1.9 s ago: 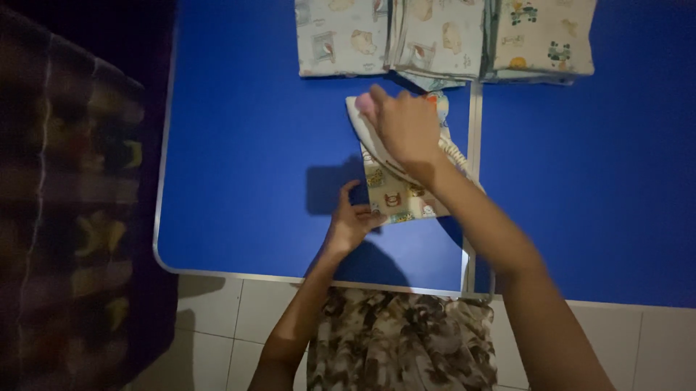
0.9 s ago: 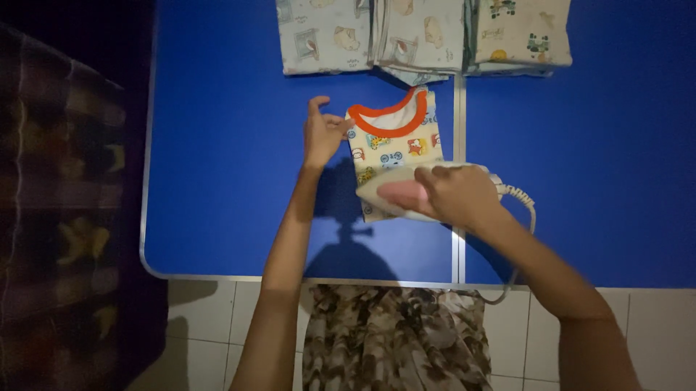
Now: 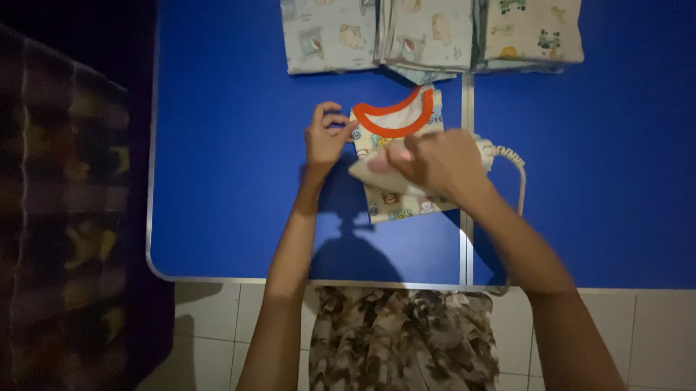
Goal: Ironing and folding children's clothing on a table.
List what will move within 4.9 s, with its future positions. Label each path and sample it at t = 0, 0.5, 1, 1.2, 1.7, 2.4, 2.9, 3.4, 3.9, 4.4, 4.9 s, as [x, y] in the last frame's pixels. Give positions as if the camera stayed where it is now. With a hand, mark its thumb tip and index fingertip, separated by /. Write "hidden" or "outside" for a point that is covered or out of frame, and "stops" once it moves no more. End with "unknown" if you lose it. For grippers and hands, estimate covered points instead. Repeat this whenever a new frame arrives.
white and pink iron: [419, 166] [428, 186] [424, 174] [425, 200] [428, 150] [450, 205] [427, 156] [390, 132] [429, 174] [417, 172] [367, 138]
left hand: [356, 122]/[340, 106] [356, 121]/[337, 104] [356, 122]/[333, 105] [358, 121]/[335, 103] [346, 114]/[324, 103] [356, 132]/[333, 118] [378, 179]/[352, 152] [378, 180]/[351, 154] [379, 180]/[352, 155] [377, 182]/[364, 163] [372, 191]/[369, 171]
right hand: [388, 156]/[419, 154] [394, 186]/[421, 183] [390, 178]/[418, 175] [388, 227]/[413, 211] [407, 123]/[436, 135] [423, 202]/[438, 187] [407, 131]/[415, 103] [361, 95]/[371, 76] [409, 151]/[418, 121] [395, 155]/[395, 126] [332, 114]/[334, 89]

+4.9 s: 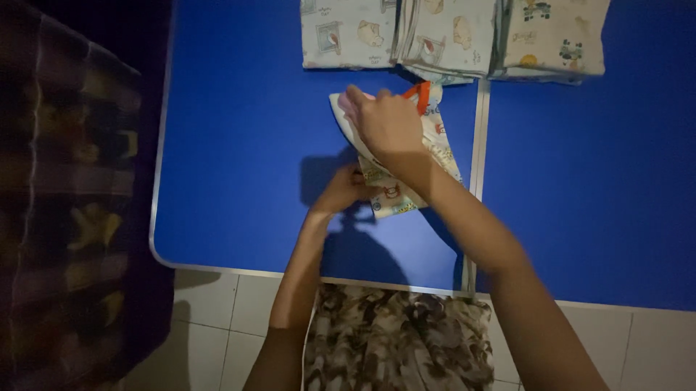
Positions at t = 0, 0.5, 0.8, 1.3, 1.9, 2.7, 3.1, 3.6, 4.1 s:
white and pink iron: [381, 138] [421, 173] [398, 156] [400, 143] [417, 148] [407, 166] [380, 136] [429, 178] [471, 168]
right hand: [347, 112]/[351, 86] [388, 145]/[395, 126] [359, 131]/[367, 112] [368, 111]/[376, 90] [388, 106]/[400, 97] [375, 140]/[373, 128] [344, 106]/[351, 92] [405, 161]/[405, 133] [449, 158]/[452, 126]

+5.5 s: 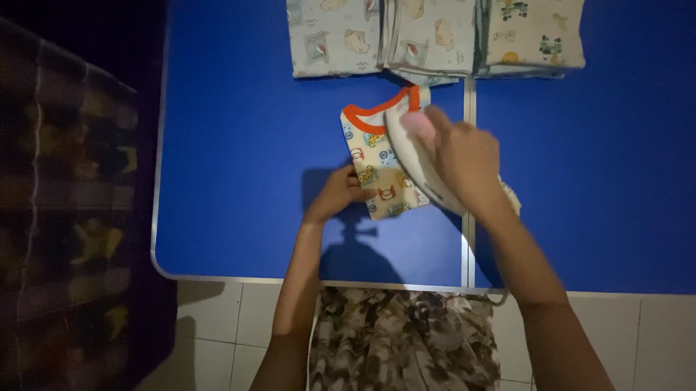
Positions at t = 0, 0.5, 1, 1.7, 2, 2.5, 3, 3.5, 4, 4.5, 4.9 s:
white and pink iron: [437, 161] [411, 178] [373, 143] [412, 149] [418, 160] [434, 175] [443, 184] [419, 175] [429, 202] [449, 223] [441, 164]
left hand: [376, 193]/[374, 170] [375, 195]/[375, 172] [378, 217]/[363, 190] [329, 146]/[322, 132] [349, 130]/[333, 114] [348, 130]/[324, 117] [349, 129]/[328, 117] [350, 130]/[328, 120] [350, 131]/[327, 122] [347, 136]/[329, 123] [382, 170]/[359, 144]
right hand: [414, 137]/[426, 119] [376, 163]/[384, 141] [337, 120]/[347, 97] [396, 119]/[420, 129] [394, 141]/[411, 148] [418, 157]/[437, 170] [418, 172]/[438, 175] [382, 168]/[406, 177] [388, 208]/[414, 209] [427, 215]/[438, 201] [419, 141]/[436, 112]

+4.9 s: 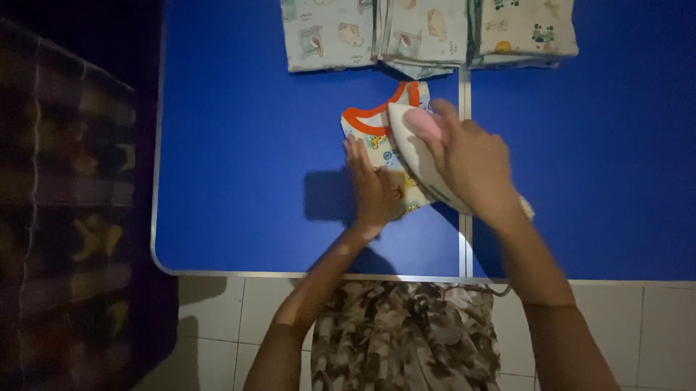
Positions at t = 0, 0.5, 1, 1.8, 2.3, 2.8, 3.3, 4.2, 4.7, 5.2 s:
white and pink iron: [440, 157] [403, 142] [419, 153] [518, 175] [541, 171] [534, 164] [533, 163] [544, 164] stops
cartoon-print child's shirt with orange collar: [394, 150] [397, 150] [393, 151] [401, 139] [396, 141] [395, 142] [392, 139] [438, 97] [413, 132] [395, 137]
left hand: [381, 164]/[358, 139] [395, 187]/[376, 160] [387, 180]/[374, 157] [420, 146]/[399, 115] [408, 218]/[410, 174] [390, 196]/[406, 181] [395, 187]/[407, 166] [425, 97]/[423, 78] [353, 130]/[361, 116] [350, 150]/[356, 141]
right hand: [419, 134]/[435, 105] [373, 100]/[383, 87] [390, 122]/[403, 106] [506, 147]/[540, 126] [534, 136]/[556, 136] [521, 126]/[547, 128] [520, 125]/[545, 127] [373, 194]/[368, 192] [464, 100]/[413, 97] [421, 138]/[425, 99]

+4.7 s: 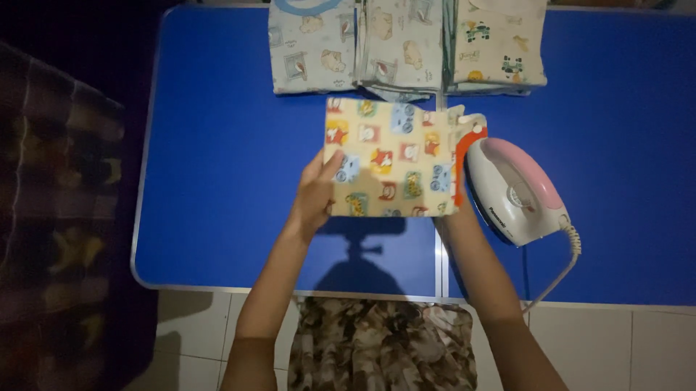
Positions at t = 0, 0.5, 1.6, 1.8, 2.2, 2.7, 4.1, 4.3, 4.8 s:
cartoon-print child's shirt with orange collar: [397, 157] [381, 161] [396, 166] stops
left hand: [340, 154]/[347, 140] [337, 172]/[344, 163] [370, 181]/[373, 177] [383, 182]/[384, 157] [388, 186]/[367, 153] [354, 147]/[349, 137] [399, 174]/[378, 140] [399, 173]/[378, 139] [386, 179]/[378, 150]
right hand: [445, 129]/[398, 124] [406, 163]/[410, 126] [374, 189]/[372, 157] [388, 176]/[390, 148] [390, 179]/[405, 145] [390, 186]/[411, 151] [411, 170]/[434, 145] [490, 161]/[522, 145] [511, 156]/[531, 141]

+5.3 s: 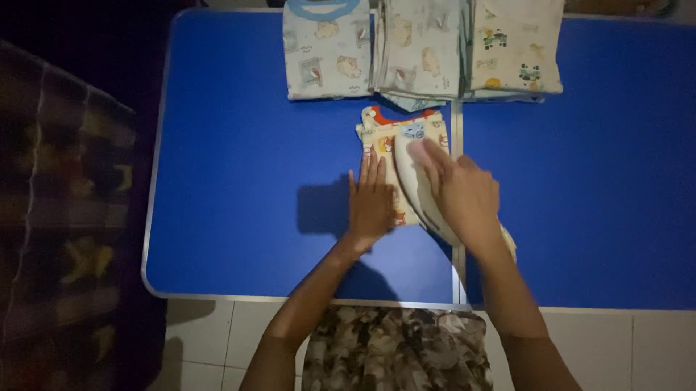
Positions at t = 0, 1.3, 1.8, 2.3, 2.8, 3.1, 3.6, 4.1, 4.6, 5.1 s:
white and pink iron: [440, 190] [433, 171] [418, 179] [420, 180] [405, 178] [401, 177] [420, 189] [432, 184] [462, 175] [406, 177]
left hand: [392, 189]/[379, 160] [388, 188]/[373, 164] [374, 186]/[361, 166] [375, 186]/[358, 165] [374, 188]/[358, 170] [370, 187]/[359, 170] [373, 187]/[358, 172] [373, 189]/[358, 170] [354, 147]/[341, 128] [360, 133]/[351, 131]
right hand: [423, 164]/[425, 141] [418, 138]/[423, 120] [396, 155]/[399, 132] [399, 154]/[403, 132] [376, 158]/[374, 139] [375, 154]/[373, 134] [392, 167]/[391, 146] [407, 157]/[411, 136] [456, 149]/[478, 152] [381, 157]/[403, 164]

